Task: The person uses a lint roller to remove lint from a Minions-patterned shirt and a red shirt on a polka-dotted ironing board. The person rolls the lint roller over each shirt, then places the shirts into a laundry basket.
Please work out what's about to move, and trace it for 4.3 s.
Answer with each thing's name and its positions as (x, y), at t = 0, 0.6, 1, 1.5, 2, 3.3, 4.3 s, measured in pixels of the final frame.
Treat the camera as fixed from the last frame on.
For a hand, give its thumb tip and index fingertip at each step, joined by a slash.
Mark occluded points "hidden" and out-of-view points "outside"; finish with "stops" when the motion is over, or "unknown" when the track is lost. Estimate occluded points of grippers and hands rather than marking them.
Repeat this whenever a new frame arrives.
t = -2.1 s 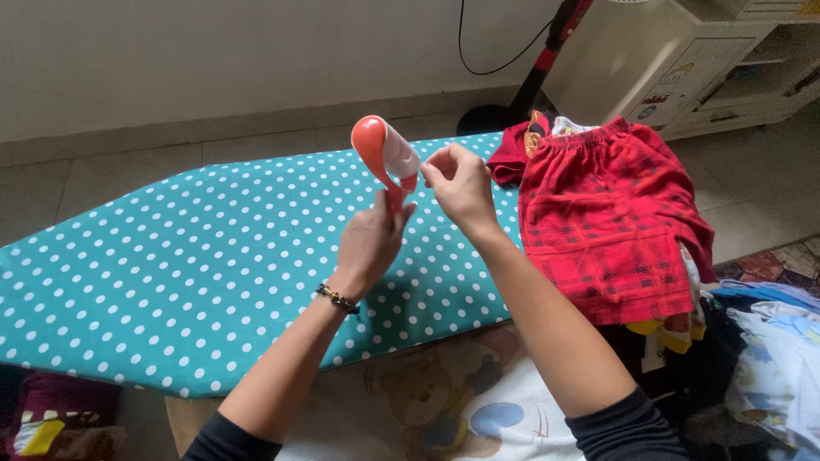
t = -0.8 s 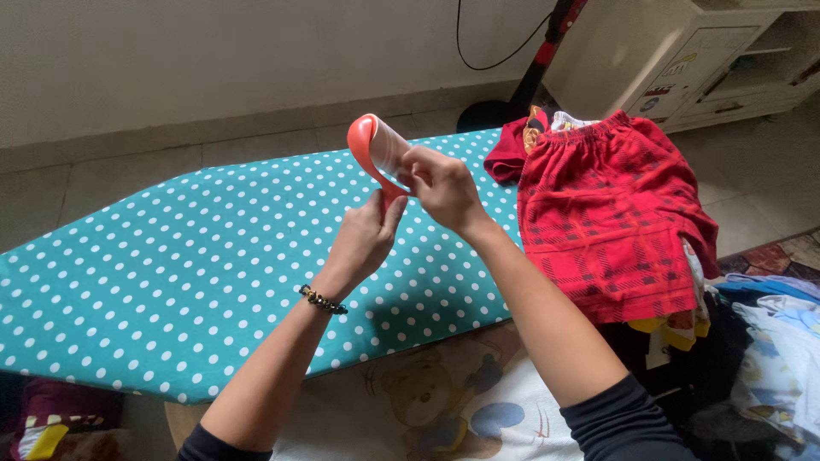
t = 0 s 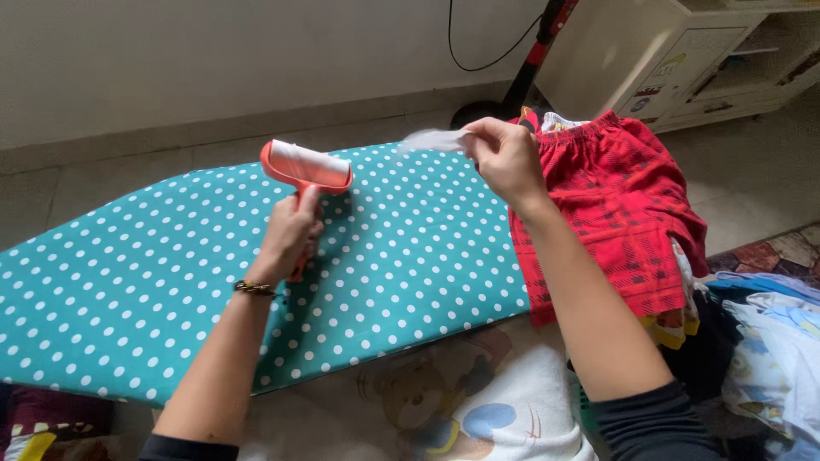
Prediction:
orange lint roller: (306, 177) (352, 184) (366, 187) (363, 191) (373, 195) (386, 191) (387, 181)
wide white lint sheet piece: (434, 141) (380, 242) stops
left hand: (317, 186)/(319, 212) (359, 231)/(355, 228) (372, 237)/(366, 232) (368, 243)/(365, 234) (371, 246)/(366, 238) (388, 239)/(383, 235) (401, 231)/(387, 230)
right hand: (469, 139)/(462, 135) (438, 179)/(435, 173) (415, 186)/(410, 179) (412, 192)/(411, 185) (426, 186)/(419, 181) (435, 174)/(432, 172) (429, 187)/(428, 184)

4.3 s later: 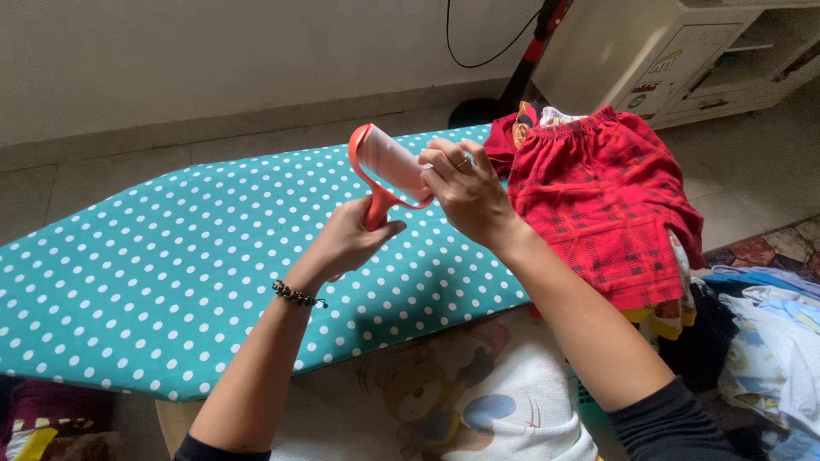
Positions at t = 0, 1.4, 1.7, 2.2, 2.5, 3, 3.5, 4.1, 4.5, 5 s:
orange lint roller: (388, 177) (399, 206) (390, 212) (329, 180) (357, 188) (379, 194) (388, 196) (399, 196) (381, 190) (384, 192)
long white lint sheet strip: hidden hidden hidden hidden hidden hidden hidden hidden (402, 181) (476, 161)
left hand: (403, 226)/(389, 225) (368, 208)/(366, 199) (357, 211)/(375, 244) (318, 195)/(344, 231) (336, 196)/(353, 239) (355, 199)/(366, 242) (362, 202)/(374, 244) (380, 211)/(363, 214) (365, 194)/(371, 228) (367, 198)/(376, 230)
right hand: (430, 182)/(430, 179) (442, 166)/(426, 162) (415, 180)/(396, 170) (441, 128)/(436, 136) (401, 155)/(381, 141) (379, 164)/(384, 159) (403, 179)/(400, 173) (428, 174)/(427, 169) (423, 176)/(425, 176) (527, 138)/(521, 132)

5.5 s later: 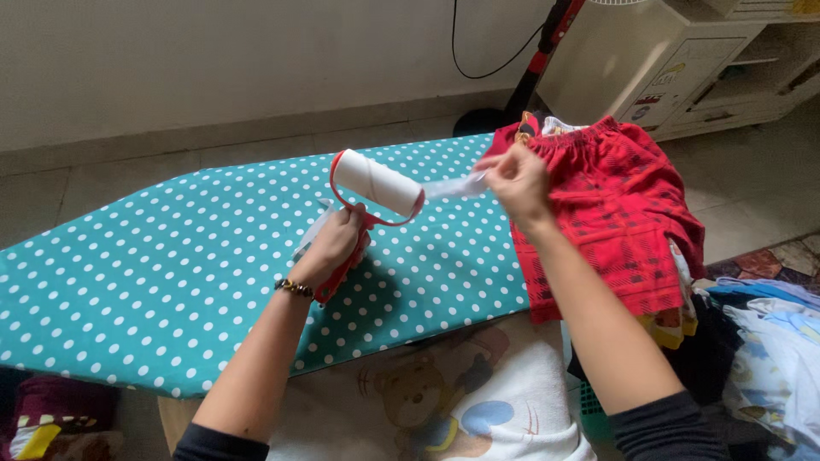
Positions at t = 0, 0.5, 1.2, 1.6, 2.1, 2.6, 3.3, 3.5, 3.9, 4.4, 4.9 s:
orange lint roller: (373, 196) (381, 196) (379, 199) (377, 198) (389, 204) (391, 205) (390, 204) (387, 202) (391, 206) (386, 204) (381, 200)
long white lint sheet strip: (455, 188) (435, 258) (436, 261) (430, 265) (433, 238) (435, 237) (434, 245) (429, 247) (433, 246) (425, 250) (460, 214)
thin white lint sheet strip: hidden hidden hidden hidden hidden hidden hidden hidden (408, 198) (411, 197) (454, 170)
left hand: (360, 202)/(368, 230) (373, 207)/(375, 238) (378, 210)/(372, 241) (376, 208)/(376, 237) (379, 210)/(378, 240) (380, 212)/(379, 241) (378, 212)/(374, 244) (377, 211)/(374, 240) (377, 210)/(377, 238) (378, 209)/(376, 238) (370, 208)/(378, 231)
right hand: (492, 171)/(493, 169) (407, 200)/(412, 197) (404, 204)/(407, 200) (403, 204)/(407, 194) (423, 185)/(420, 178) (418, 180)/(422, 179) (404, 204)/(418, 188) (399, 204)/(416, 191) (411, 187)/(411, 182) (414, 180)/(417, 180) (491, 134)/(479, 139)

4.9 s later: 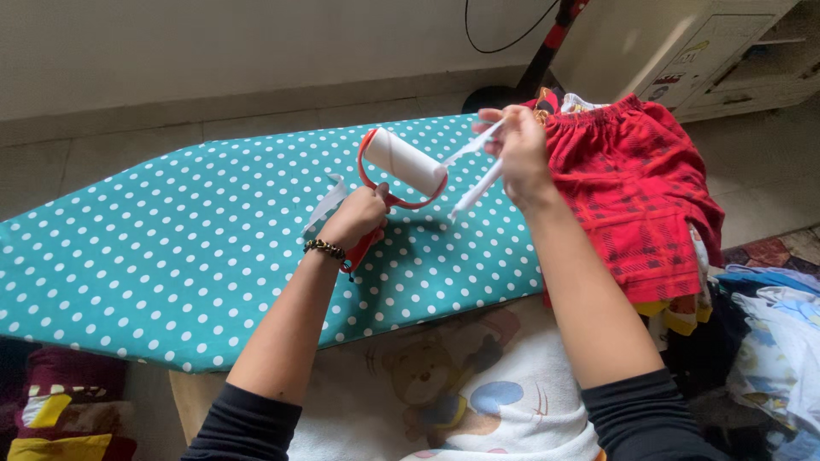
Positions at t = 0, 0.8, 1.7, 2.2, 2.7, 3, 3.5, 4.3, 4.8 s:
orange lint roller: (398, 173) (262, 116) (223, 144) (121, 161) (121, 161) (121, 161) (214, 158) (369, 196) (369, 196)
wide white lint sheet piece: (327, 205) (327, 205) (210, 178) hidden hidden hidden hidden hidden hidden
long white lint sheet strip: (477, 191) (409, 214) (327, 159) (219, 199) hidden hidden hidden hidden hidden
left hand: (383, 184)/(391, 208) (267, 138)/(297, 165) (240, 189)/(219, 185) (180, 174)/(144, 156) (171, 202)/(191, 201) outside/(24, 271) outside (459, 138)/(464, 130) (702, 228)/(713, 221)
right hand: (512, 107)/(499, 112) (413, 202)/(413, 182) (327, 164)/(323, 179) (203, 165)/(190, 140) (155, 167)/(159, 150) (129, 205)/(142, 169) (230, 228)/(194, 179) (431, 190)/(437, 163) (703, 244)/(703, 239)

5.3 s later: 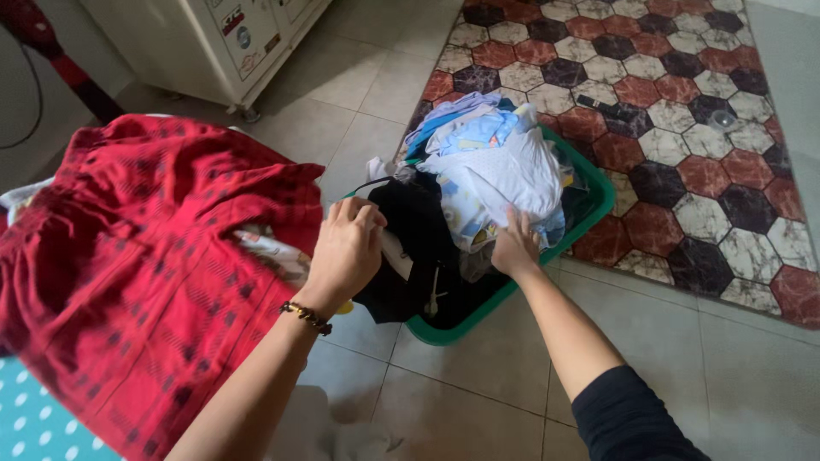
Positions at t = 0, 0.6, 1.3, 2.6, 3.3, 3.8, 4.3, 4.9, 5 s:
Minions-patterned shirt: (497, 182) (504, 179) (474, 126) (300, 195) (173, 156) outside outside outside outside
gray garment: (475, 262) (475, 262) (475, 262) (440, 272) (386, 306) stops
left hand: (377, 229)/(380, 222) (358, 235)/(359, 229) (354, 212)/(345, 196) (243, 144)/(285, 138) (19, 149)/(68, 110) outside outside outside outside
right hand: (499, 247)/(495, 233) (464, 214)/(460, 206) outside (425, 279)/(442, 241) (386, 173)/(382, 161) outside outside outside outside

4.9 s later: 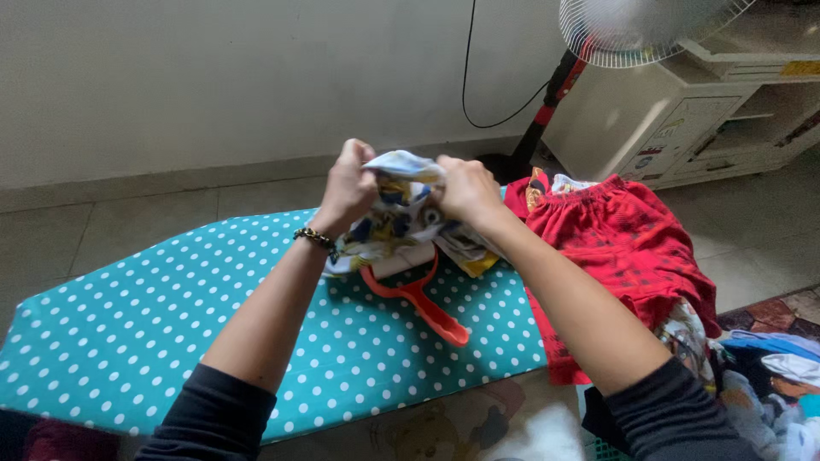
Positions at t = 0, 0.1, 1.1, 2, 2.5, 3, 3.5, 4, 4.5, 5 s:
Minions-patterned shirt: (395, 205) (403, 206) (425, 212) (464, 218) (461, 206) (455, 215) (451, 204) (469, 202) stops
left hand: (376, 167)/(375, 157) (388, 173)/(381, 156) (390, 138)/(394, 125) (437, 165)/(431, 154) (425, 182)/(420, 171) (428, 190)/(420, 175) (437, 159)/(447, 152) (455, 156)/(449, 141) (461, 191)/(481, 179) (444, 160)/(471, 172)
right hand: (431, 193)/(438, 170) (441, 185)/(445, 166) (429, 211)/(425, 176) (484, 199)/(480, 183) (491, 179)/(475, 170) (473, 197)/(466, 174) (461, 212)/(458, 201) (482, 189)/(469, 172) (497, 165)/(474, 170) (489, 200)/(479, 196)

